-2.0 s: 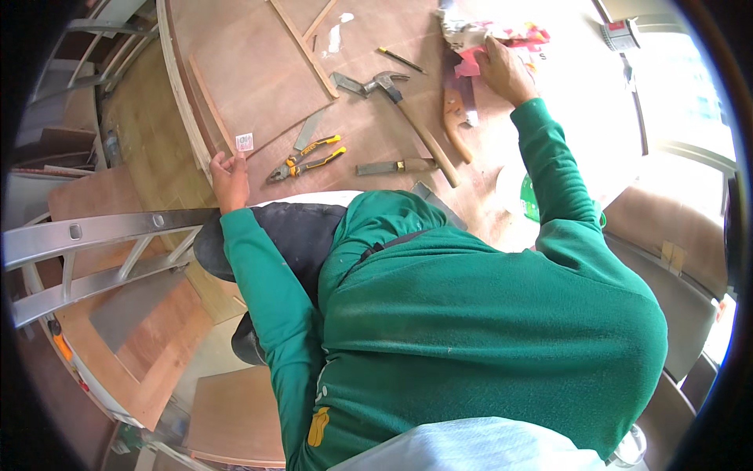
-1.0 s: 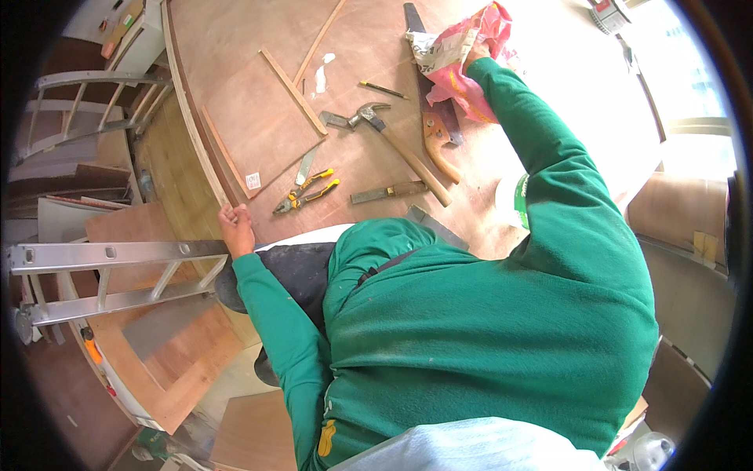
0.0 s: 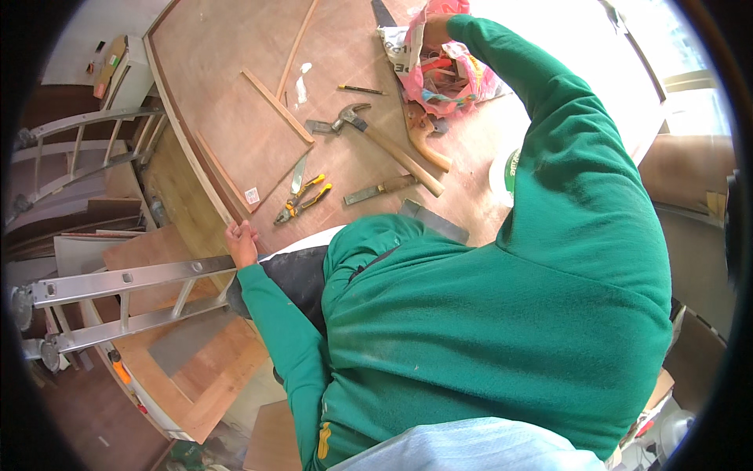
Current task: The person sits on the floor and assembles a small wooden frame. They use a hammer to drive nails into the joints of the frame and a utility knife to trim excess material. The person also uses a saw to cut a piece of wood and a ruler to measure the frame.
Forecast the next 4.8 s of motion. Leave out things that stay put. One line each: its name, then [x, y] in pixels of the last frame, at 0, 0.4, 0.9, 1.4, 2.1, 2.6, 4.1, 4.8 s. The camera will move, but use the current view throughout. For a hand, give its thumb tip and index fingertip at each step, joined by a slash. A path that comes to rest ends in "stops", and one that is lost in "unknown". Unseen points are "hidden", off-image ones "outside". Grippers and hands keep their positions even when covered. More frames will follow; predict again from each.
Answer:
pink and white plastic bag: [441, 64] [430, 65] [426, 67] [426, 66] [426, 68] [424, 67] [429, 67] [430, 68]
right hand: [425, 47]/[419, 42] [432, 45]/[424, 37] [426, 50]/[418, 43] [426, 47]/[417, 42] [423, 48]/[413, 42] [412, 54]/[402, 49] [412, 56]/[404, 52] [414, 56]/[407, 53]

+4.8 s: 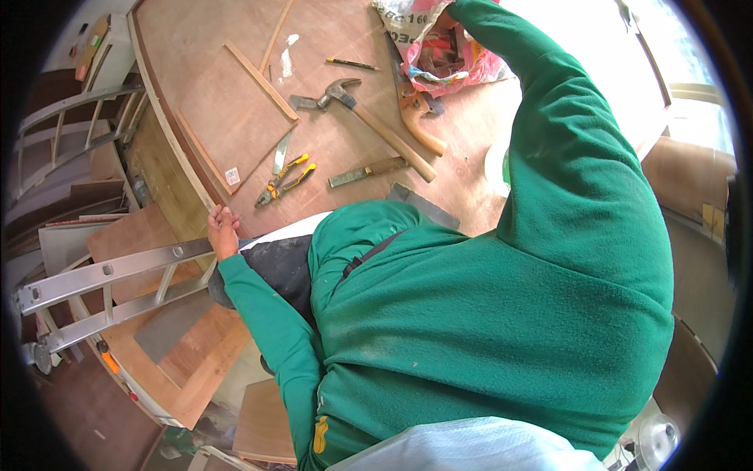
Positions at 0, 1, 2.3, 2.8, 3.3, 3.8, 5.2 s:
pink and white plastic bag: [440, 44] [450, 35] [455, 31] [463, 32] [407, 47] stops
left hand: [225, 207]/[221, 205] [231, 202]/[227, 200] [234, 201]/[230, 198] [235, 199]/[230, 195] [225, 188]/[219, 182] [214, 218]/[221, 201] [209, 192]/[212, 188]
right hand: [424, 29]/[416, 24] [454, 19]/[449, 15] [450, 28]/[446, 24] [466, 20]/[462, 17] [424, 10]/[424, 13] [201, 181]/[203, 184] [380, 156]/[372, 134]

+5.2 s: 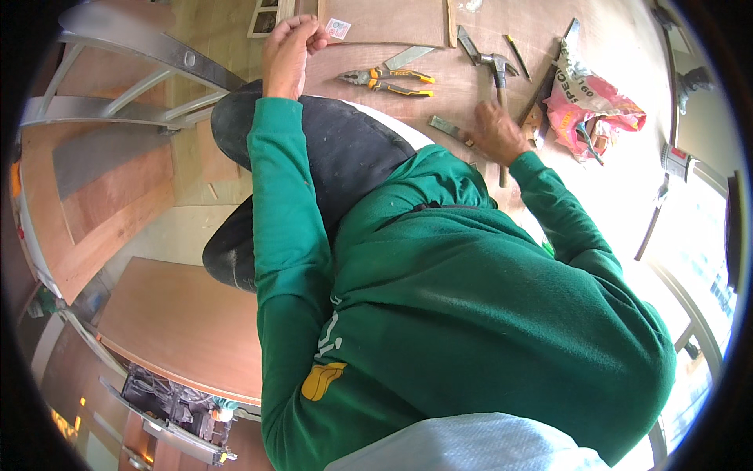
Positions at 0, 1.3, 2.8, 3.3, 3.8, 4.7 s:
yellow and black pliers: [384, 80] [378, 77] [309, 66] [294, 77] [295, 80] [282, 82]
small metal nail: hidden [304, 55] [292, 64] [274, 71] hidden hidden
left hand: [312, 22]/[313, 21] [294, 41]/[307, 38] [276, 61]/[269, 52] [263, 73]/[253, 64] [253, 84]/[260, 75] [255, 86]/[263, 82]
right hand: [470, 131]/[480, 111] [402, 91]/[399, 68] [327, 91]/[330, 69] [311, 107]/[314, 73] [314, 110]/[314, 87] [308, 108]/[297, 66]

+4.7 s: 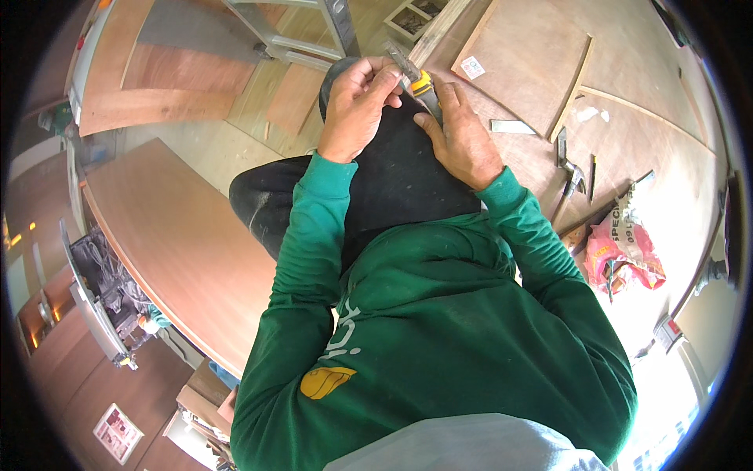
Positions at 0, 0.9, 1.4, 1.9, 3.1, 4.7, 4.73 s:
yellow and black pliers: [419, 84] [470, 75] [456, 107] [475, 140] [496, 159] stops
left hand: [396, 70]/[401, 71] [457, 59]/[458, 64] [444, 91]/[442, 96] [416, 56]/[419, 59] [483, 97]/[478, 98] [457, 56]/[449, 57] [457, 55]/[450, 57]
right hand: [420, 118]/[434, 78] [453, 104]/[462, 106] [444, 127]/[456, 131] [476, 156]/[483, 146] [511, 122]/[514, 114] [560, 94]/[562, 110] [566, 93]/[561, 108]

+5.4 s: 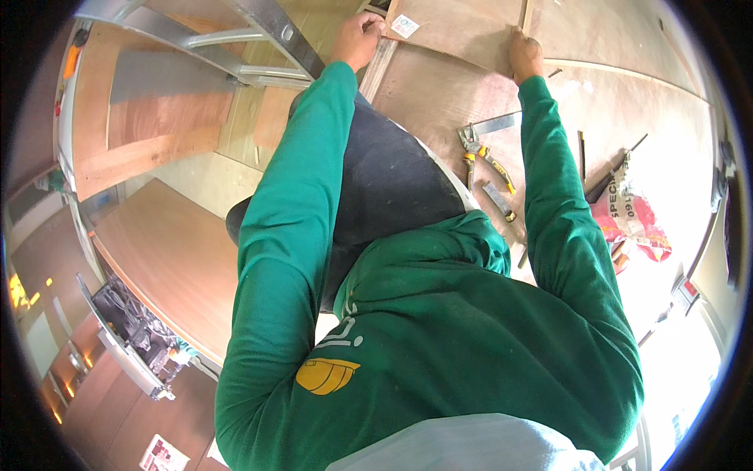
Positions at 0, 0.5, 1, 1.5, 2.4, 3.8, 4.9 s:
plywood panel with wooden edge strips and sticker: [456, 26] [460, 30] [460, 32] [464, 40] [498, 48] [498, 42] [482, 40]
left hand: [383, 22]/[381, 20] [388, 22]/[385, 21] [390, 20]/[385, 18] [388, 21]/[382, 20] [391, 18]/[382, 10] [397, 13]/[396, 11] [394, 20]/[389, 16]
right hand: [517, 26]/[514, 41] [516, 29]/[514, 38] [513, 33]/[511, 40] [514, 38]/[517, 41] [428, 19]/[433, 22] [416, 3]/[419, 5] [430, 39]/[437, 37]

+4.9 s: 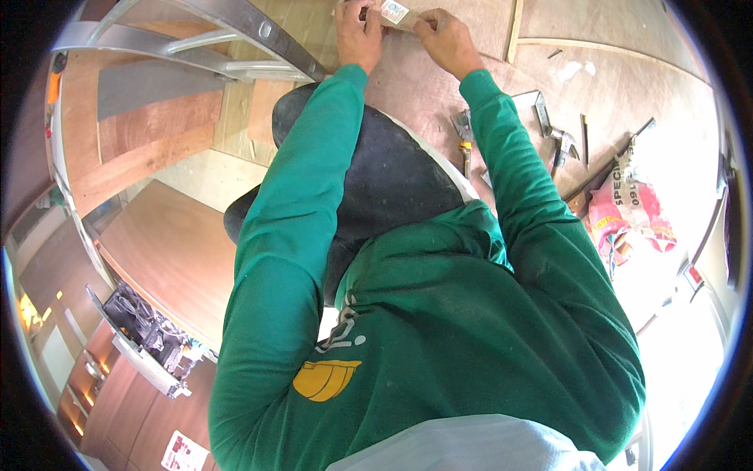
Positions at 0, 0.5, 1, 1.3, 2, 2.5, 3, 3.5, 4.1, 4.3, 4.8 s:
claw hammer with wooden handle: [558, 159] [558, 159] [552, 188] [554, 186] [343, 38] [349, 37] [349, 38] [507, 54] [518, 57] stops
plywood panel with wooden edge strips and sticker: [471, 21] [447, 21] [439, 33] [452, 24] outside outside outside [457, 7] stops
right hand: [415, 23]/[423, 19] [520, 78]/[526, 74] [545, 170]/[555, 163] [550, 177]/[559, 180] [428, 31]/outside [428, 31]/[418, 0] [428, 34]/[422, 2] [515, 41]/[530, 51] [517, 41]/[527, 47] stops

